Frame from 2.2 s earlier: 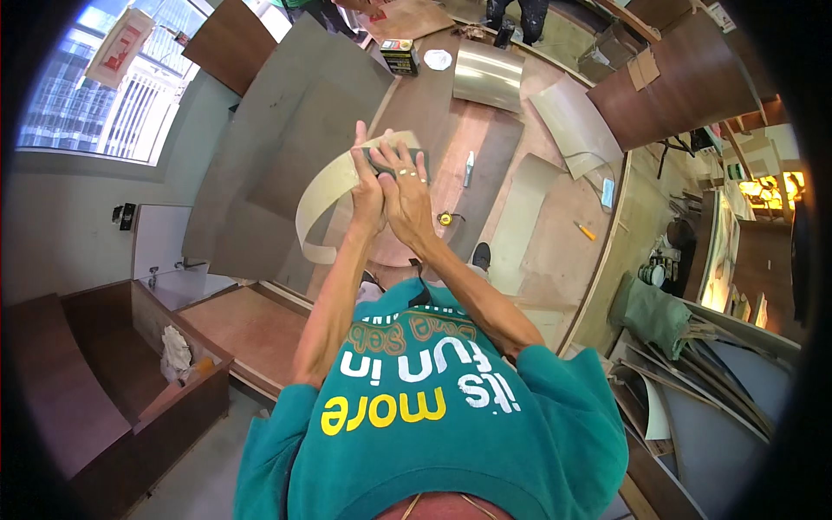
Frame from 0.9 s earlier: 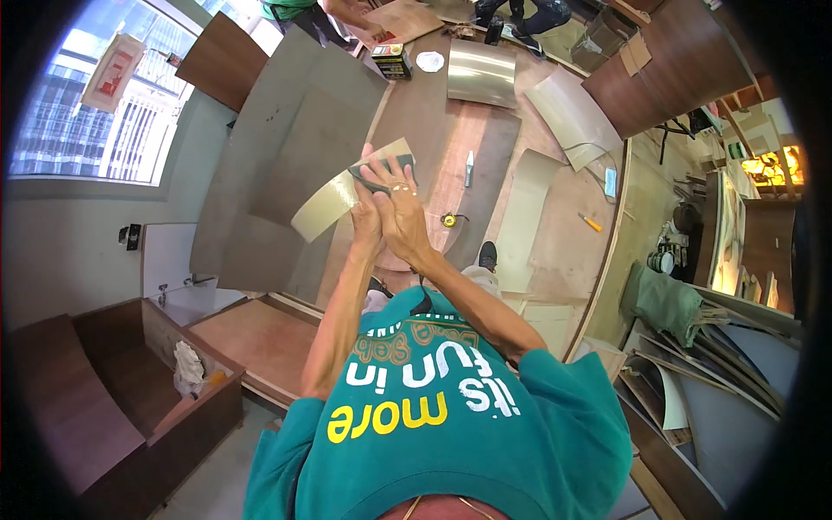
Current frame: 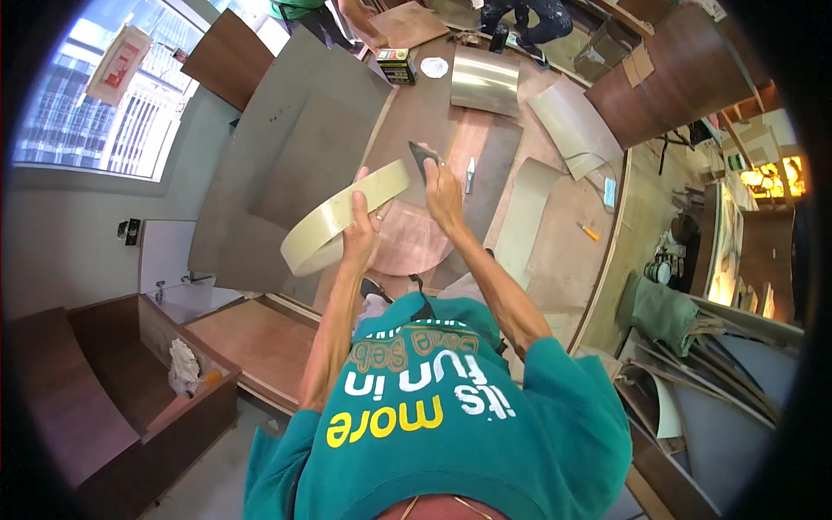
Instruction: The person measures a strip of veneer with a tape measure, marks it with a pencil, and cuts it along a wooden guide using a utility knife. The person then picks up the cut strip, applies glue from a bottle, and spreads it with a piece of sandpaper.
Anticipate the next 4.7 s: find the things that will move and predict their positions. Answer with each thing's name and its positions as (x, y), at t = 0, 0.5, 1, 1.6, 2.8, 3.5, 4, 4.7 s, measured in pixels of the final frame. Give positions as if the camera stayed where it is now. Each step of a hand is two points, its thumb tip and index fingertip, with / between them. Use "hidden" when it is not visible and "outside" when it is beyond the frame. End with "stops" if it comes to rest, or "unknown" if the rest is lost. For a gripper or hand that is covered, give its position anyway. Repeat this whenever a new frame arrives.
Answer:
pale veneer strip: (325, 221) (327, 193) (332, 174) (347, 174) (383, 179) (337, 152) (345, 164) (282, 260)
dark sandpaper piece: (422, 160) (414, 153) (490, 197) (431, 220) (478, 214) (415, 143) (450, 161) (423, 188)
left hand: (354, 184)/(368, 166) (361, 168)/(375, 147) (386, 176)/(399, 154) (359, 202)/(383, 183) (327, 157)/(397, 173) (359, 154)/(380, 137) (314, 167)/(338, 148) (252, 261)/(263, 248)
right hand: (408, 171)/(399, 158) (428, 161)/(422, 150) (470, 171)/(441, 174) (393, 228)/(379, 222) (456, 195)/(446, 203) (391, 166)/(395, 138) (430, 167)/(429, 163) (301, 252)/(315, 253)

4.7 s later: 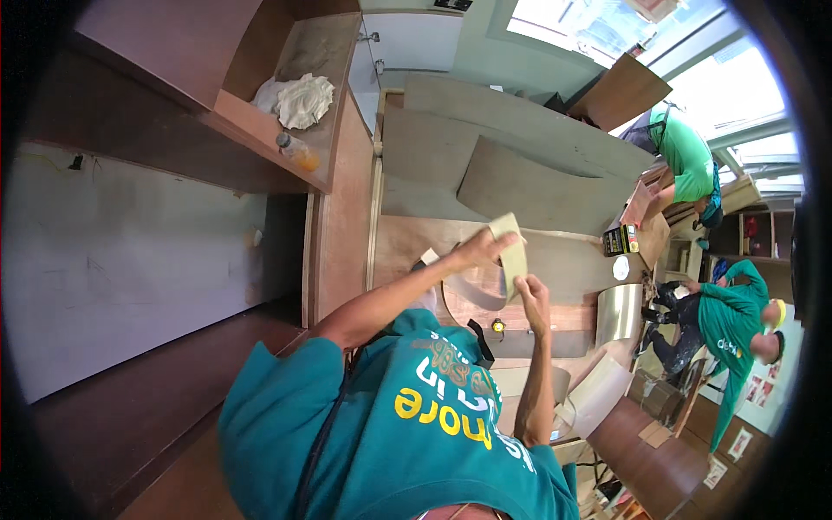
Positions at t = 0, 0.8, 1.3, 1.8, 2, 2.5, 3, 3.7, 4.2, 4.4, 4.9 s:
pale veneer strip: (511, 260) (548, 316) (540, 329) (536, 385) (520, 419) outside (523, 428) (566, 453) (583, 445) (595, 435) (658, 403)
dark sandpaper piece: (528, 303) (495, 282) (495, 282) (495, 282) (495, 282) (495, 282) (495, 282) (495, 282) hidden hidden hidden
clear bottle of amber glue: (298, 151) (300, 150) (286, 152) (480, 180) (554, 268) (580, 379) (573, 411) (594, 456) (613, 451) (630, 436) (681, 395)
left hand: (514, 235)/(522, 238) (360, 139)/(349, 137) (345, 135)/(331, 136) (473, 190)/(471, 176) (527, 277)/(537, 260) (545, 380)/(561, 370) (549, 412)/(563, 402) (569, 450)/(583, 441) (596, 446)/(598, 437) (613, 435)/(618, 426) (666, 392)/(664, 384)
right hand: (521, 277)/(518, 287) (549, 323)/(540, 324) (548, 338)/(538, 337) (556, 398)/(553, 387) (548, 455)/(551, 445) outside (525, 433)/(520, 424) (567, 460)/(569, 450) (584, 451)/(588, 443) (596, 442)/(599, 433) (656, 406)/(657, 399)

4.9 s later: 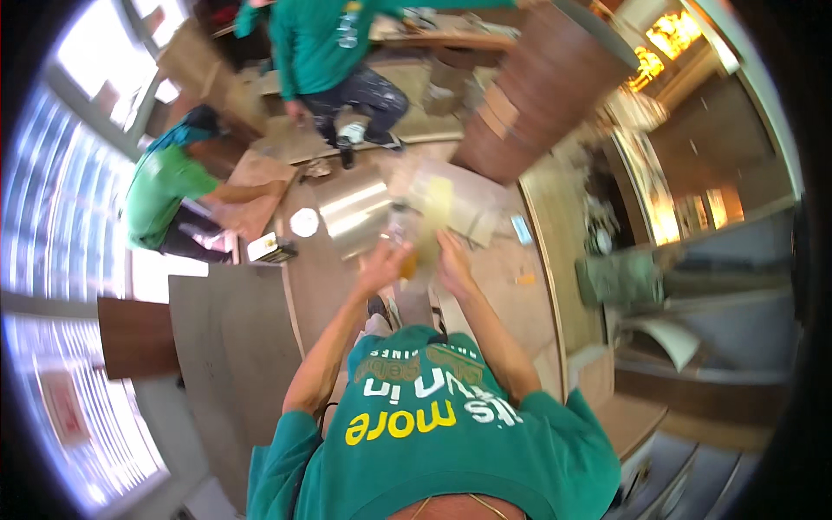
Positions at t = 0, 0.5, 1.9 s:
pale veneer strip: (433, 224) (404, 187) (418, 87)
clear bottle of amber glue: (403, 239) (363, 193) (386, 90)
left hand: (408, 247)/(400, 233) (369, 195)/(364, 185) (399, 91)/(380, 91)
right hand: (439, 232)/(428, 226) (414, 179)/(404, 176) (421, 80)/(414, 82)

